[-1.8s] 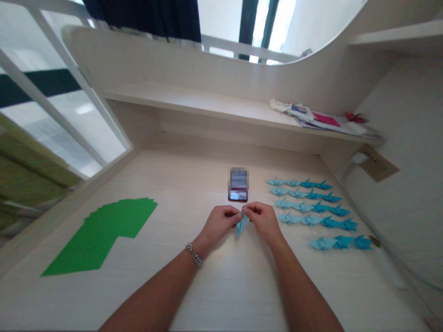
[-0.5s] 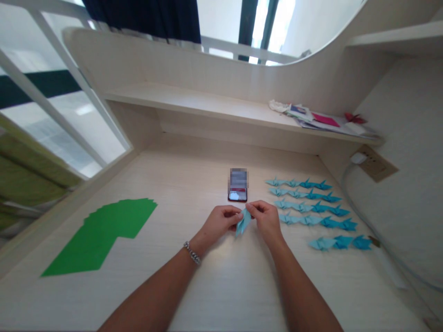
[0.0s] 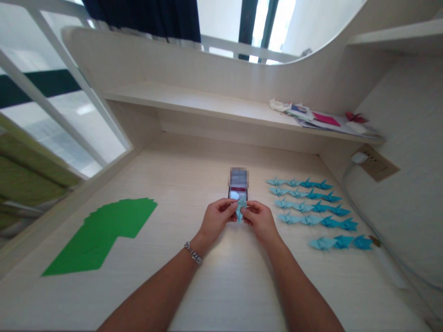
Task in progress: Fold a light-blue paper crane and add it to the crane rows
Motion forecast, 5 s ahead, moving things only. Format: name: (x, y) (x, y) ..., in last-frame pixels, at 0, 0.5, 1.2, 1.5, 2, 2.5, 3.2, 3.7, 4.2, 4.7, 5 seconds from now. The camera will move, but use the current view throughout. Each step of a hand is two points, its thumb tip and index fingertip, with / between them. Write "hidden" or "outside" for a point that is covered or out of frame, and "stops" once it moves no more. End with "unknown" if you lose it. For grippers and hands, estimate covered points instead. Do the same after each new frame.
left hand: (239, 208)/(239, 204) (241, 211)/(238, 204) (243, 210)/(239, 202) (244, 210)/(239, 202) (243, 210)/(239, 202) (243, 213)/(240, 201) (245, 217)/(241, 199) (241, 212)/(240, 204) (237, 209)/(239, 207) (239, 207)/(241, 206) (242, 212)/(245, 209)
right hand: (242, 210)/(242, 205) (241, 210)/(241, 205) (243, 207)/(244, 202) (243, 207)/(244, 202) (244, 206)/(246, 201) (246, 204)/(247, 200) (246, 207)/(247, 201) (243, 210)/(242, 205) (245, 211)/(243, 207) (247, 207)/(251, 207) (250, 204)/(254, 205)

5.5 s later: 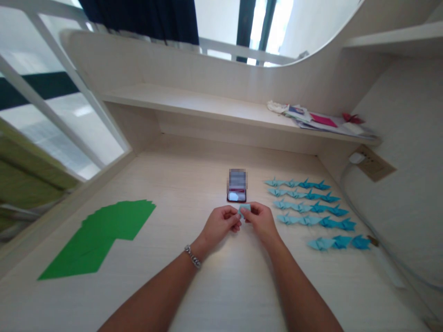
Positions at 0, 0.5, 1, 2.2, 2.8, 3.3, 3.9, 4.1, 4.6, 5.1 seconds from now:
light-blue origami paper: (244, 211) (244, 214) (243, 212) (235, 203) (237, 206) (238, 212) (238, 217) (237, 217) (237, 218) (238, 220)
left hand: (244, 216)/(242, 219) (242, 216)/(242, 222) (238, 212)/(236, 218) (235, 208)/(233, 206) (236, 210)/(234, 206) stops

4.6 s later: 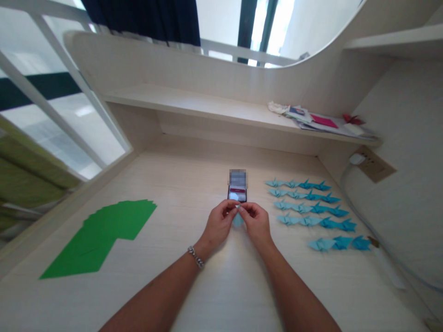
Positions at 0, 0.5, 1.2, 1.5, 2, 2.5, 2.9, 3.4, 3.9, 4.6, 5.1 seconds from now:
light-blue origami paper: (237, 219) (238, 221) (235, 218) (236, 219) (238, 211) (237, 210) (238, 207) (239, 205) (239, 206) (239, 214) (236, 206)
left hand: (238, 209)/(240, 205) (239, 212)/(237, 206) (235, 209)/(232, 201) (237, 210)/(237, 212) (239, 211)/(238, 214) (238, 210)/(238, 212) (238, 209)/(237, 203) (238, 212)/(236, 202) (237, 213)/(239, 209) (240, 214)/(235, 206) (235, 208)/(232, 202)

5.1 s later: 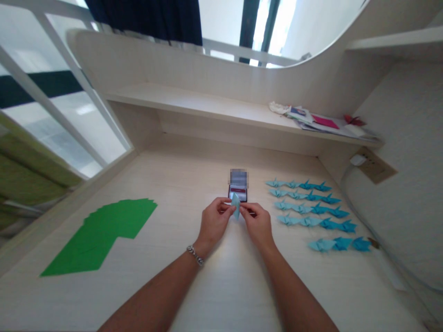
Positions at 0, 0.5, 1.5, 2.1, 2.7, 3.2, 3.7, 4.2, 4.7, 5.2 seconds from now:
light-blue origami paper: (236, 206) (239, 208) (240, 208) (240, 212) (240, 214) (237, 210) (237, 210) (238, 209) (239, 211) (239, 217)
left hand: (236, 208)/(232, 201) (236, 209)/(236, 203) (238, 211)/(236, 206) (237, 214)/(238, 211) (241, 214)/(235, 205) (238, 208)/(237, 211) (238, 210)/(235, 203) (238, 209)/(237, 203) (238, 210)/(238, 206) (240, 214)/(240, 211)
right hand: (242, 209)/(239, 206) (242, 208)/(240, 204) (244, 207)/(245, 204) (240, 212)/(244, 209) (241, 212)/(247, 208) (235, 217)/(240, 206) (242, 210)/(243, 203) (243, 210)/(241, 204) (242, 210)/(241, 207) (241, 215)/(240, 212)

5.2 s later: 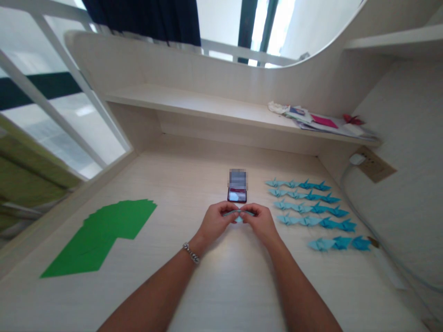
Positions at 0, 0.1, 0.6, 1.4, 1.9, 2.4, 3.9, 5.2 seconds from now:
light-blue origami paper: (239, 217) (239, 218) (240, 218) (238, 218) (237, 219) (237, 218) (236, 202) (232, 210)
left hand: (240, 214)/(240, 211) (239, 215)/(240, 212) (238, 216)/(240, 214) (239, 213)/(238, 212) (237, 214)/(237, 211) (238, 214)/(234, 207) (237, 209)/(237, 203) (230, 206)/(231, 206)
right hand: (241, 215)/(240, 212) (241, 215)/(240, 213) (242, 212)/(241, 212) (240, 214)/(242, 210) (239, 214)/(242, 212) (241, 213)/(247, 209) (240, 208)/(236, 204) (244, 185)/(243, 186)

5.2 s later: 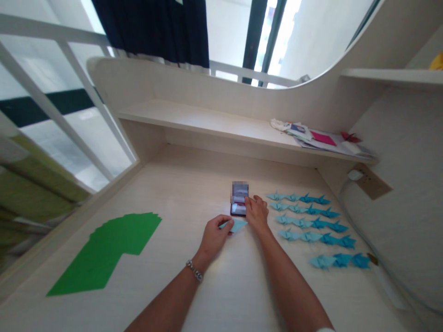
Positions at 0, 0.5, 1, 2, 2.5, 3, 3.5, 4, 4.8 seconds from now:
light-blue origami paper: (236, 226) (239, 228) (241, 232) (242, 234) (241, 234) (240, 236) (241, 238) (243, 241) (242, 224)
left hand: (235, 222)/(235, 222) (240, 225)/(241, 225) (244, 229)/(243, 228) (241, 230)/(241, 227) (241, 229)/(240, 225) (240, 231)/(238, 226) (241, 233)/(241, 225) (244, 236)/(245, 237) (245, 230)/(244, 231)
right hand: (247, 200)/(246, 200) (246, 223)/(243, 218) (245, 229)/(244, 226) (245, 231)/(243, 228) (244, 230)/(242, 228) (242, 232)/(243, 234) (244, 232)/(244, 236) (247, 235)/(245, 236) (247, 222)/(246, 223)

